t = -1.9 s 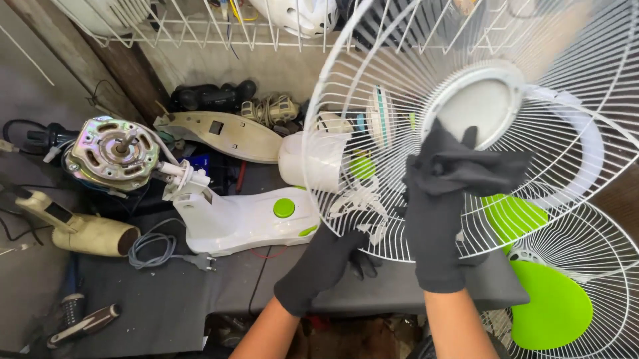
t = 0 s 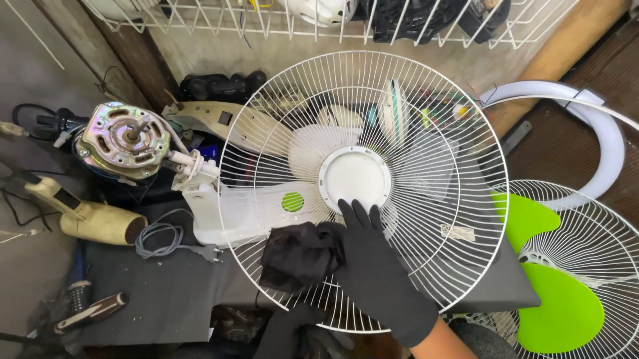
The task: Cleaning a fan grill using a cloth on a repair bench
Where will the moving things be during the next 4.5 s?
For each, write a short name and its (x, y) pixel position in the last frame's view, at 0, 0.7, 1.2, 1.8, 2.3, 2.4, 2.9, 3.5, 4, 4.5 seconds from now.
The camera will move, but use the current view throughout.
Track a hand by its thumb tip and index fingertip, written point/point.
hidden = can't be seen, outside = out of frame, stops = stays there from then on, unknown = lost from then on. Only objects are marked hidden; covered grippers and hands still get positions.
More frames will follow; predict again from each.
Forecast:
white wire fan grill with solid center cap: (355, 181) (366, 141) (365, 142) (365, 148) (370, 157) (373, 157) (375, 168) (375, 171) (377, 175) (372, 173)
black cloth: (302, 255) (341, 201) (336, 219) (333, 230) (341, 238) (342, 235) (341, 245) (339, 243) (313, 241) (381, 221)
left hand: (321, 336)/(339, 357) (342, 264)/(356, 286) (345, 260)/(371, 274) (290, 214)/(291, 197) (297, 247)/(301, 234) (302, 249)/(307, 231) (299, 257)/(299, 242) (285, 244)/(285, 229) (273, 247)/(281, 235) (267, 251)/(276, 237)
right hand: (339, 260)/(319, 227) (374, 209)/(360, 177) (368, 230)/(351, 188) (370, 234)/(346, 195) (372, 241)/(352, 199) (368, 239)/(353, 199) (351, 227)/(343, 226) (359, 230)/(342, 221) (312, 269)/(300, 219) (352, 225)/(334, 207)

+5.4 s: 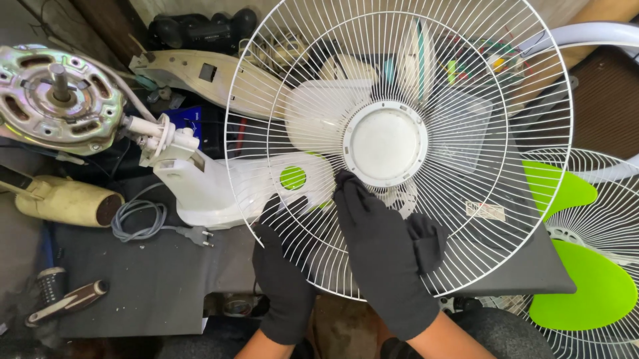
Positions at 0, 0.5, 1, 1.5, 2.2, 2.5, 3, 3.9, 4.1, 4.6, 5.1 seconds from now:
white wire fan grill with solid center cap: (385, 144) (382, 142) (381, 141) (383, 138) (387, 138) (382, 140) (382, 139) (381, 137) (383, 133) stops
black cloth: (414, 234) (428, 216) (411, 236) (397, 237) (423, 225) (394, 238) (412, 248) (403, 245) (388, 211) (414, 240) (422, 244)
right hand: (366, 222)/(339, 187) (377, 219)/(342, 179) (344, 234)/(309, 215) (335, 250)/(291, 224) (346, 217)/(320, 184) (326, 263)/(291, 229) (340, 251)/(336, 206) (326, 261)/(285, 232) (343, 205)/(331, 172) (342, 210)/(310, 190) (330, 228)/(313, 200)

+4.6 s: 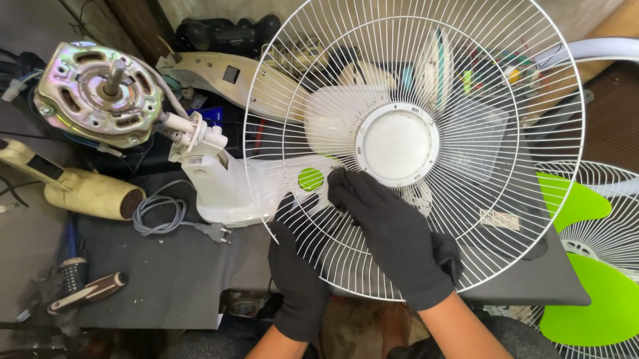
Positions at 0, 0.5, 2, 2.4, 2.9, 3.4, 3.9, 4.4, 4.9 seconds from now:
black cloth: (429, 247) (437, 252) (409, 258) (416, 256) (432, 259) (436, 257) (439, 255) stops
right hand: (358, 215)/(327, 195) (345, 233)/(329, 204) (314, 263)/(295, 242) (316, 263)/(295, 242) (348, 230)/(328, 197) (355, 218)/(337, 186) (358, 217)/(342, 187) (359, 214)/(339, 185) (365, 209)/(347, 187)

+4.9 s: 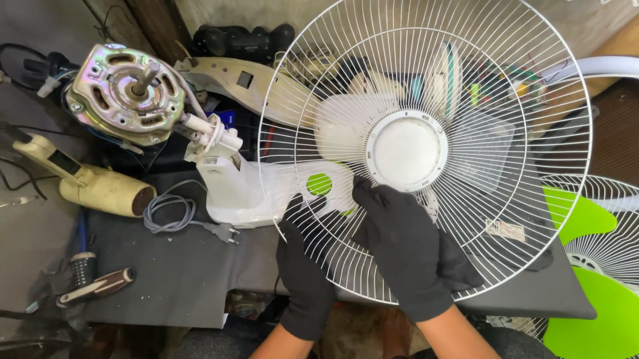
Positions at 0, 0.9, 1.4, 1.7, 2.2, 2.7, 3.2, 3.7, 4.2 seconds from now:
black cloth: (449, 261) (453, 264) (455, 265) (434, 265) (436, 266) (436, 266) (440, 265) (440, 262) (446, 265)
right hand: (373, 215)/(356, 193) (364, 229)/(351, 197) (369, 222)/(354, 192) (346, 260)/(326, 222) (343, 260)/(326, 222) (351, 259)/(323, 220) (358, 248)/(333, 210) (352, 246)/(334, 198) (365, 236)/(337, 197)

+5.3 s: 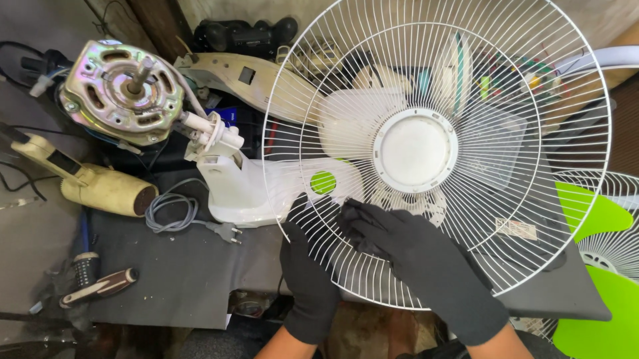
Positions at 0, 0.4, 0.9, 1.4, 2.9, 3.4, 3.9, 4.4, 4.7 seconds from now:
black cloth: (371, 231) (439, 252) (430, 269) (395, 219) (387, 259) (400, 233) (392, 269) (396, 240) (405, 241)
right hand: (386, 246)/(351, 217) (384, 214)/(350, 182) (349, 270)/(309, 240) (376, 226)/(336, 184) (325, 262)/(315, 218) (394, 217)/(362, 176) (350, 271)/(317, 241) (404, 206)/(378, 174) (364, 245)/(344, 201)

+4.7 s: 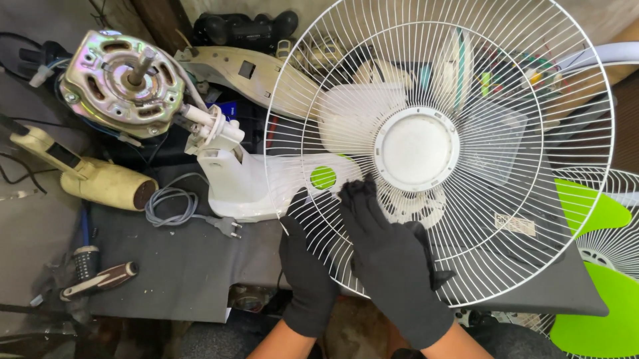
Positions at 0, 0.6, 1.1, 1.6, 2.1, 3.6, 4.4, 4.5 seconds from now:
black cloth: (404, 239) (396, 244) (384, 263) (369, 266) (381, 244) (397, 233) (389, 235) (388, 232)
right hand: (363, 243)/(343, 199) (406, 212)/(381, 185) (339, 267)/(310, 239) (339, 270)/(308, 241) (356, 243)/(337, 224) (397, 234)/(368, 187) (395, 212)/(380, 180) (363, 226)/(373, 177)

